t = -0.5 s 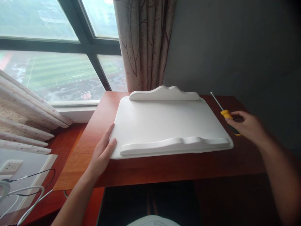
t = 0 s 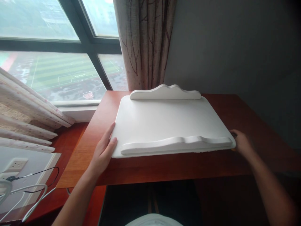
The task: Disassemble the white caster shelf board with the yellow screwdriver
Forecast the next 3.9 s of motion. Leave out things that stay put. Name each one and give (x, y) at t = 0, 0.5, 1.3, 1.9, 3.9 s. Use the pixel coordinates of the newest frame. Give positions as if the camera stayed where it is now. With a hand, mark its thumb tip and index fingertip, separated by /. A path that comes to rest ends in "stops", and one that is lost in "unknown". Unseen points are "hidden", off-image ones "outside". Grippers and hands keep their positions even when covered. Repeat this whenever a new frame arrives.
white shelf board with casters: (169, 123) (169, 123) (162, 124) (162, 123) (161, 116)
yellow and black screwdriver: (230, 132) (232, 149) stops
left hand: (116, 137)/(114, 123) (116, 137)/(113, 124) (108, 138)/(107, 124) (115, 116)/(120, 120) (111, 112)/(110, 109)
right hand: (228, 139)/(226, 136) (227, 140)/(226, 135) (218, 125)/(215, 125) (208, 118)/(208, 120) unknown

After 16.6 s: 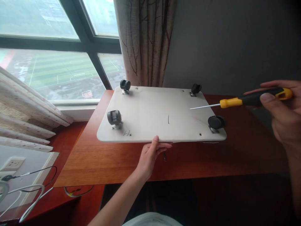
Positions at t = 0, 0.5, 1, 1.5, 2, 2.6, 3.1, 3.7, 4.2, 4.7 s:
yellow and black screwdriver: (238, 102) (208, 76) (206, 74) (199, 70) stops
left hand: (157, 136)/(171, 147) (144, 153)/(147, 138) (143, 150)/(147, 140) stops
right hand: (253, 94)/(258, 81) (218, 66)/(222, 59) (215, 64)/(219, 58) (200, 54)/(211, 57) (201, 60)/(199, 55) (199, 53)/(205, 54) (200, 56)/(206, 57) (200, 61)/(203, 55) (203, 60)/(202, 51) (201, 54)/(208, 57)

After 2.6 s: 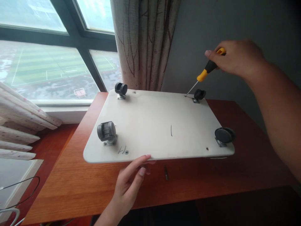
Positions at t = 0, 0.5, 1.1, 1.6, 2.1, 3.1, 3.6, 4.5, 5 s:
right hand: (207, 56)/(213, 58) (207, 60)/(213, 62) (208, 65)/(210, 59) (211, 64)/(210, 55) (210, 58)/(216, 62) (211, 60)/(210, 55) (212, 58)/(216, 58) (212, 56)/(216, 60) (208, 58)/(216, 60)

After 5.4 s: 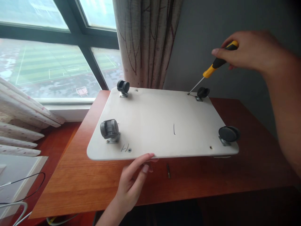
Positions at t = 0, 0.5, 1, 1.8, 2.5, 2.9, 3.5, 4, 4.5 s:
yellow and black screwdriver: (210, 71) (211, 71) (218, 71) (246, 86) (238, 91) (235, 94) (231, 100) (221, 170) (116, 185)
dark metal screw: (189, 94) (189, 94) (189, 94) (192, 88) (196, 83) (206, 120) (167, 172) (174, 180) (174, 180)
left hand: (145, 167)/(152, 156) (146, 167)/(152, 156) (181, 154)/(191, 140) (187, 93)/(189, 93) (197, 83)/(194, 81) (206, 113)/(198, 117) (161, 165)/(161, 168) (154, 173)/(162, 169) (121, 190)/(103, 161)
right hand: (213, 54)/(219, 53) (210, 55)/(218, 50) (227, 67)/(227, 52) (265, 79)/(266, 68) (254, 84)/(253, 77) (252, 88)/(251, 80) (251, 93)/(251, 82) (244, 153)/(233, 132) (238, 164)/(233, 151)

